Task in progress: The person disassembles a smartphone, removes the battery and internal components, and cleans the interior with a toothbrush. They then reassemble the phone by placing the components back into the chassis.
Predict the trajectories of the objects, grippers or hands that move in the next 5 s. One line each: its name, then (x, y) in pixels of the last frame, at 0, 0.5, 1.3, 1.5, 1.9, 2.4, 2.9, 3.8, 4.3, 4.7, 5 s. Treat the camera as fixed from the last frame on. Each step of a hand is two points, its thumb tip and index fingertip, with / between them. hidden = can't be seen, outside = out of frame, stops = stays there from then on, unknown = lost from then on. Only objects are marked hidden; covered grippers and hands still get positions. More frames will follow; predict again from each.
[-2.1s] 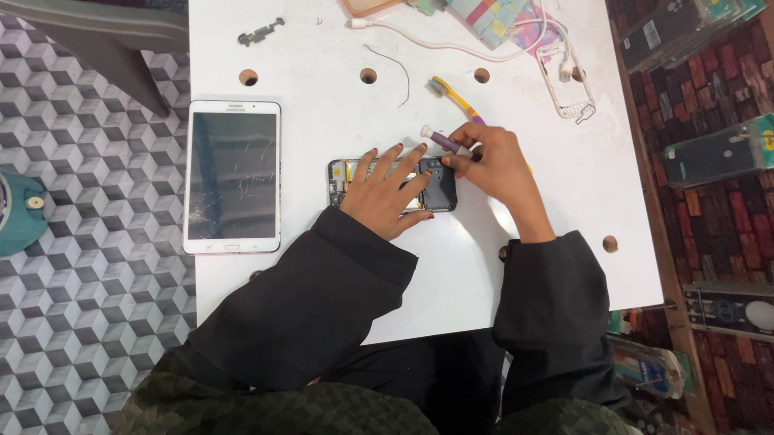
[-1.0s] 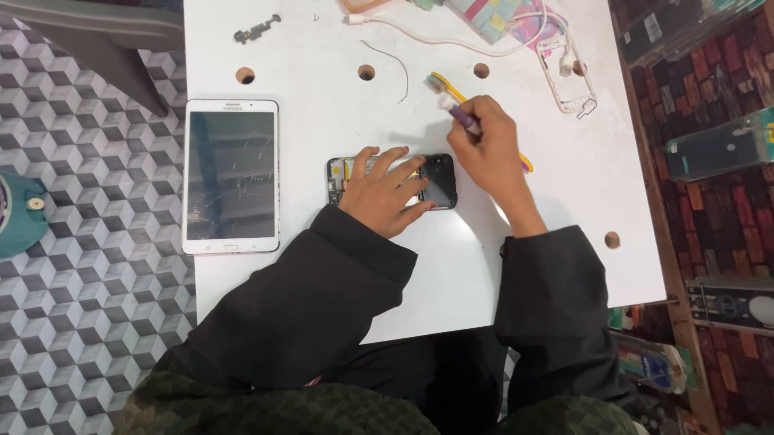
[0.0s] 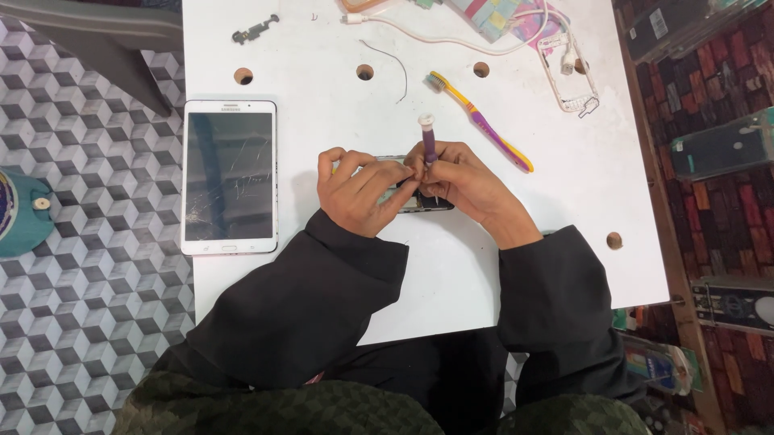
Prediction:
purple precision screwdriver: (429, 149) (437, 156) (462, 149) (468, 151) (458, 151) (436, 143) (437, 144) (447, 137) (448, 137) (450, 134) (451, 131)
left hand: (413, 175)/(401, 174) (418, 183)/(409, 184) (415, 187)/(412, 179) (415, 184)/(410, 180) (414, 184)/(408, 180) (415, 190)/(409, 183) (431, 176)/(428, 168) (434, 178)/(431, 169) (427, 180)/(432, 169) stops
right hand: (425, 171)/(419, 174) (428, 184)/(426, 189) (450, 154)/(439, 157) (456, 158)/(442, 161) (445, 159)/(429, 161) (418, 159)/(449, 108) (427, 155)/(443, 121) (441, 149)/(458, 114) (442, 149)/(460, 113) (444, 146)/(463, 110) (445, 144)/(465, 109)

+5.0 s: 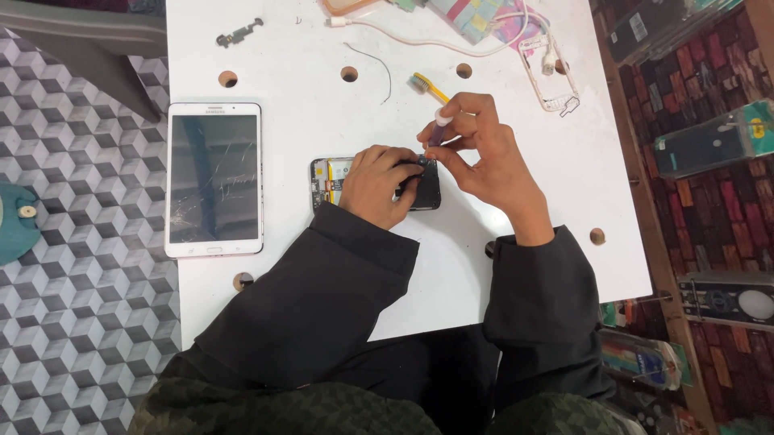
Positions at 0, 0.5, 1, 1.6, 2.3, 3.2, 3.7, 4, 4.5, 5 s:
purple precision screwdriver: (437, 135) (434, 136) (429, 141) (432, 139) (435, 138) (442, 135) (439, 139) (406, 155) (450, 167) (442, 142)
left hand: (414, 184)/(419, 171) (414, 184)/(419, 171) (414, 181)/(418, 171) (413, 182)/(417, 168) (407, 188)/(417, 169) (432, 216)/(424, 149) (433, 208)/(419, 144) (435, 205)/(413, 154) (440, 209)/(421, 140) (435, 209)/(421, 153)
right hand: (431, 148)/(449, 113) (430, 148)/(445, 112) (428, 155)/(438, 126) (433, 144)/(445, 121) (431, 147)/(448, 120) (432, 145)/(452, 116) (428, 147)/(450, 122) (415, 162)/(412, 142) (446, 178)/(454, 161) (447, 148)/(458, 125)

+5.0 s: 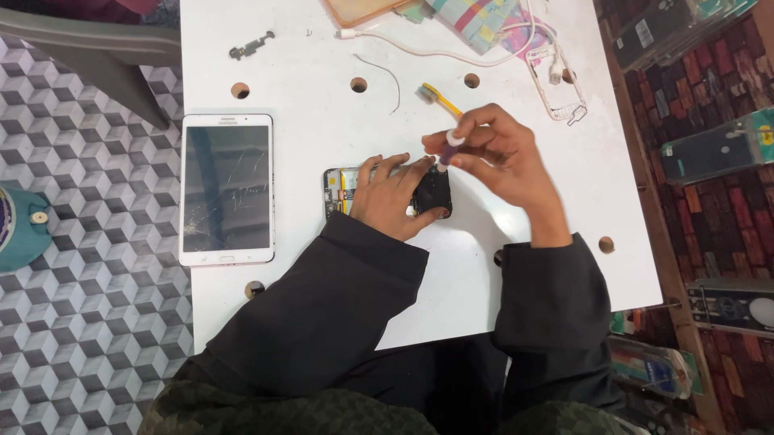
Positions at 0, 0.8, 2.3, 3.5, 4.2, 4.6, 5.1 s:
left hand: (442, 216)/(428, 162) (441, 219)/(430, 168) (435, 204)/(425, 173) (435, 206)/(419, 192) (435, 206)/(419, 195) (435, 204)/(424, 185) (435, 200)/(426, 184)

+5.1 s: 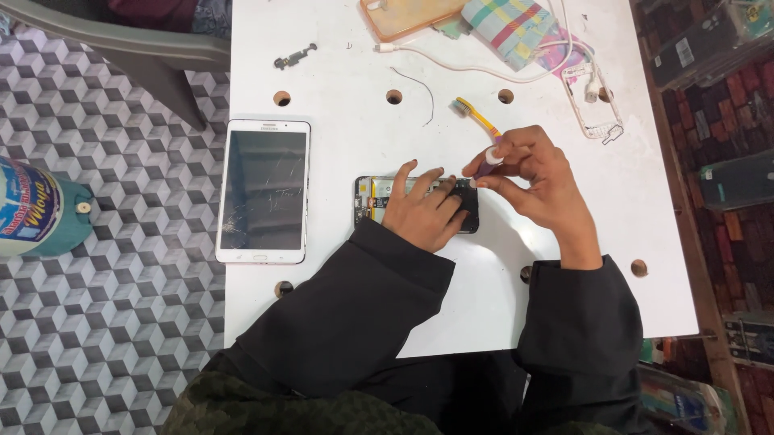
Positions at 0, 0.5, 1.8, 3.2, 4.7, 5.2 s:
purple precision screwdriver: (486, 167) (480, 152) (501, 159) (513, 145) (493, 160) (480, 164)
opened smartphone chassis: (416, 204) (416, 204) (416, 204) (416, 210) (432, 235) (432, 236)
black plastic board cover: (466, 204) (466, 204) (466, 204) (434, 177) (446, 190) (445, 192)
left hand: (463, 213)/(455, 198) (467, 227)/(451, 194) (466, 236)/(460, 204) (450, 206)/(422, 170) (432, 203)/(441, 161) (432, 205)/(440, 144)
right hand: (480, 180)/(499, 152) (476, 163)/(492, 135) (498, 139)/(531, 128) (496, 149)/(509, 104) (497, 146)/(489, 132) (476, 161)/(502, 145)

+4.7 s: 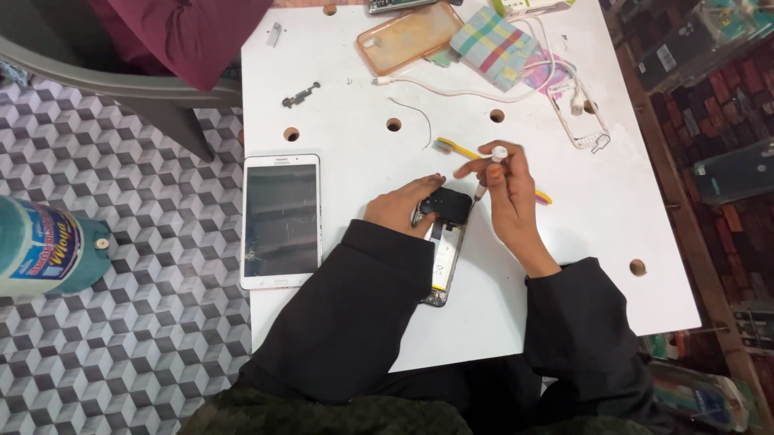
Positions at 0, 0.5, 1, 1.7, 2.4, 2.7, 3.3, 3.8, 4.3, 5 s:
purple precision screwdriver: (487, 176) (476, 181) (475, 180) (472, 180) (491, 185) (468, 190) (467, 187) (465, 187) (472, 186) (481, 184)
black plastic board cover: (447, 205) (446, 207) (450, 213) (454, 213) (454, 214) (452, 206) (456, 199) (455, 199) (458, 192) (460, 190)
left hand: (435, 217)/(442, 180) (435, 219)/(439, 165) (438, 220)/(449, 177) (430, 206)/(449, 183) (440, 225)/(454, 182) (437, 217)/(449, 179) (437, 211)/(439, 202) (440, 209)/(439, 201) (445, 225)/(443, 218) (445, 220)/(436, 217)
right hand: (490, 165)/(482, 152) (472, 178)/(494, 163) (470, 180)/(490, 164) (466, 191)/(485, 168) (480, 186)/(469, 173) (455, 221)/(452, 205) (453, 211)/(452, 206) (454, 210)/(457, 206) (460, 199)/(460, 188) (460, 198)/(461, 182)

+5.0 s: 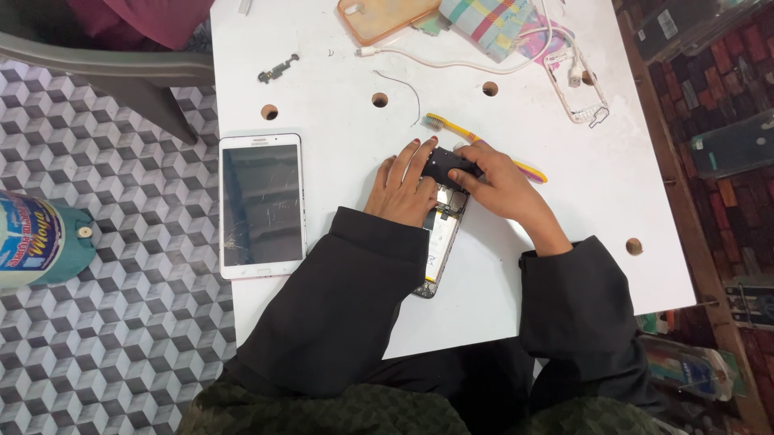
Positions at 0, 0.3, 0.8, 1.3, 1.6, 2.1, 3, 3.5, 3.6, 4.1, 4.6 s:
purple precision screwdriver: (474, 160) (479, 159) (439, 159) (457, 151) (465, 163) (458, 168) (451, 165) (448, 163) (448, 161) (483, 158) (561, 121)
black plastic board cover: (451, 167) (446, 160) (409, 170) (400, 172) (395, 176) (387, 172) stops
phone motherboard with metal shields: (450, 196) (450, 196) (450, 196) (450, 196) (450, 196) (439, 195) (439, 196) (441, 198) (442, 199) (461, 171) (523, 135)
left hand: (436, 199)/(427, 197) (432, 193)/(426, 190) (399, 163)/(400, 159) (394, 166)/(392, 162) (405, 174)/(401, 172) (433, 249)/(406, 220) (435, 248)/(400, 223) (435, 249)/(403, 225) (433, 249)/(404, 225) (434, 250)/(405, 225) (450, 241)/(437, 202)
right hand: (452, 175)/(453, 158) (453, 172)/(453, 152) (450, 181)/(420, 164) (461, 174)/(432, 158) (454, 197)/(439, 183) (449, 197)/(429, 174) (442, 192)/(438, 178) (448, 189)/(428, 179) (446, 188)/(433, 181) (476, 156)/(471, 148) (541, 115)/(532, 108)

